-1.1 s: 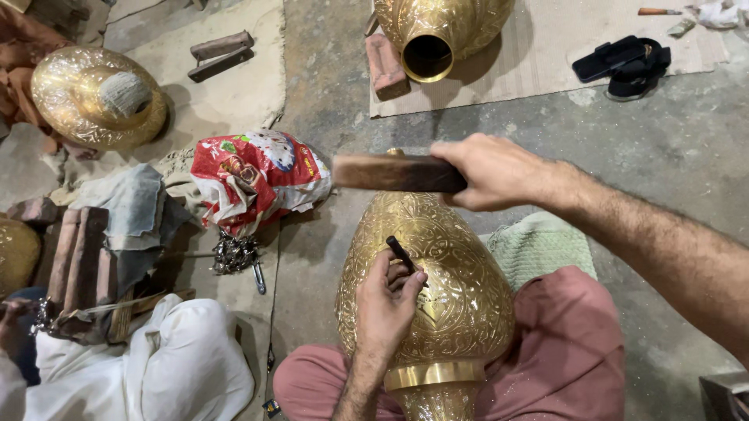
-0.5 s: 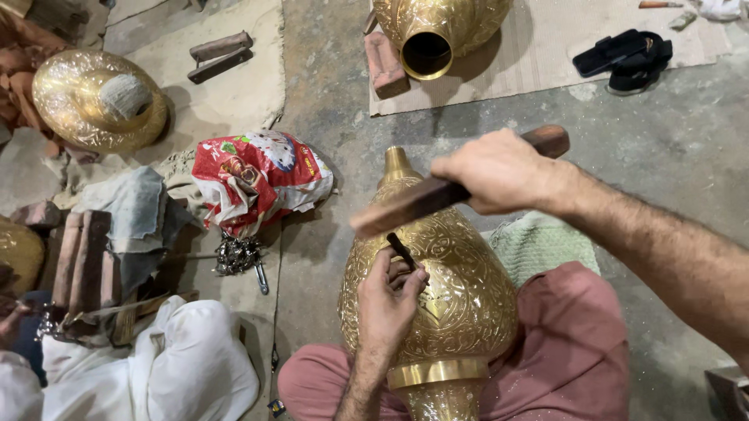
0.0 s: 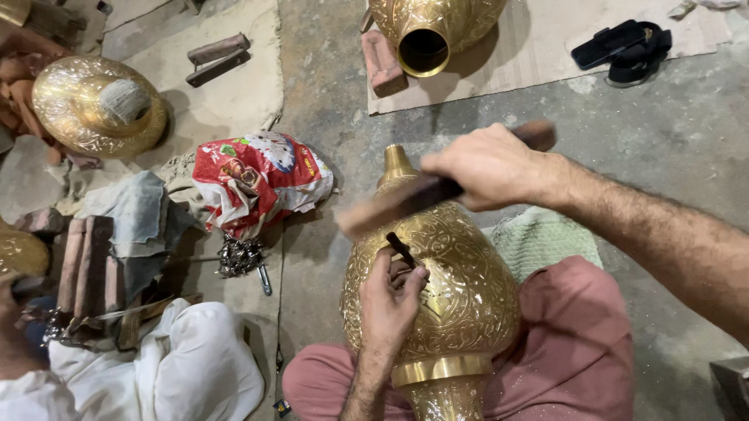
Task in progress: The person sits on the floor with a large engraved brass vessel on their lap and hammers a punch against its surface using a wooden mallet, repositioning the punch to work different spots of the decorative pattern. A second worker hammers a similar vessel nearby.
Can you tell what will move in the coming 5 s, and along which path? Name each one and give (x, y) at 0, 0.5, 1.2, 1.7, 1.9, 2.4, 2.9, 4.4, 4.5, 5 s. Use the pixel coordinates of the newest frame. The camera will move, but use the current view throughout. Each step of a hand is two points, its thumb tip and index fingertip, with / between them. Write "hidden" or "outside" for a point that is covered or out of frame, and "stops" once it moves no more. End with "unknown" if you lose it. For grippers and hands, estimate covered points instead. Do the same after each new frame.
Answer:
dark wooden mallet stick: (447, 181) (448, 177) (442, 187) (443, 183) (444, 185) (429, 177) (452, 182) (414, 205) (440, 219) (449, 205)
small dark metal punch: (404, 254) (401, 253) (401, 250) (399, 252) (400, 253) (397, 253) (403, 254) (407, 272) (410, 274) (397, 257)
left hand: (420, 270)/(406, 255) (421, 270)/(407, 253) (417, 269)/(402, 248) (419, 270)/(403, 254) (418, 269)/(404, 254) (418, 270)/(403, 254) (418, 271)/(403, 254) (425, 289)/(412, 282) (425, 287)/(412, 284) (418, 277)/(403, 257)
right hand: (452, 190)/(445, 181) (446, 183)/(435, 175) (444, 191)/(425, 179) (450, 189)/(427, 180) (442, 189)/(420, 178) (431, 186)/(415, 169) (456, 191)/(433, 180) (476, 200)/(461, 189) (477, 202)/(460, 187) (504, 208)/(492, 191)

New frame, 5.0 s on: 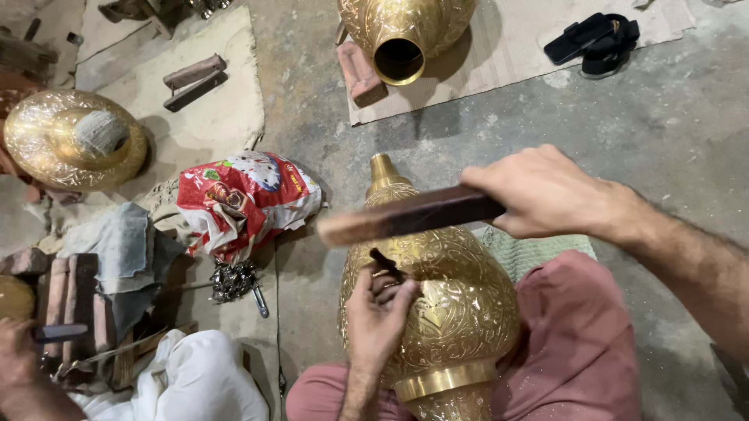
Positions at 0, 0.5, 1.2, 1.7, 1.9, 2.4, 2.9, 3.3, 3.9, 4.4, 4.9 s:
dark wooden mallet stick: (435, 209) (483, 240) (426, 177) (435, 201) (438, 213) (422, 181) (443, 152) (458, 210) (515, 260) (561, 194) (527, 246)
small dark metal punch: (390, 265) (417, 259) (416, 259) (416, 259) (413, 258) (411, 260) (416, 264) (406, 260) (444, 258) (462, 271) (458, 275)
left hand: (412, 284)/(396, 265) (427, 282)/(421, 253) (425, 283)/(421, 255) (425, 284)/(421, 260) (422, 284)/(420, 260) (422, 286)/(416, 258) (426, 291)/(421, 265) (417, 286)/(412, 264) (443, 287)/(444, 266) (454, 298)/(459, 273) (454, 304)/(456, 278)
right hand: (491, 208)/(477, 192) (519, 261)/(506, 234) (459, 223)/(457, 193) (468, 216)/(456, 195) (476, 211)/(461, 192) (467, 206)/(458, 180) (474, 215)/(461, 181) (505, 225)/(496, 204) (543, 291)/(540, 269) (562, 239)/(568, 209) (551, 271)/(543, 228)

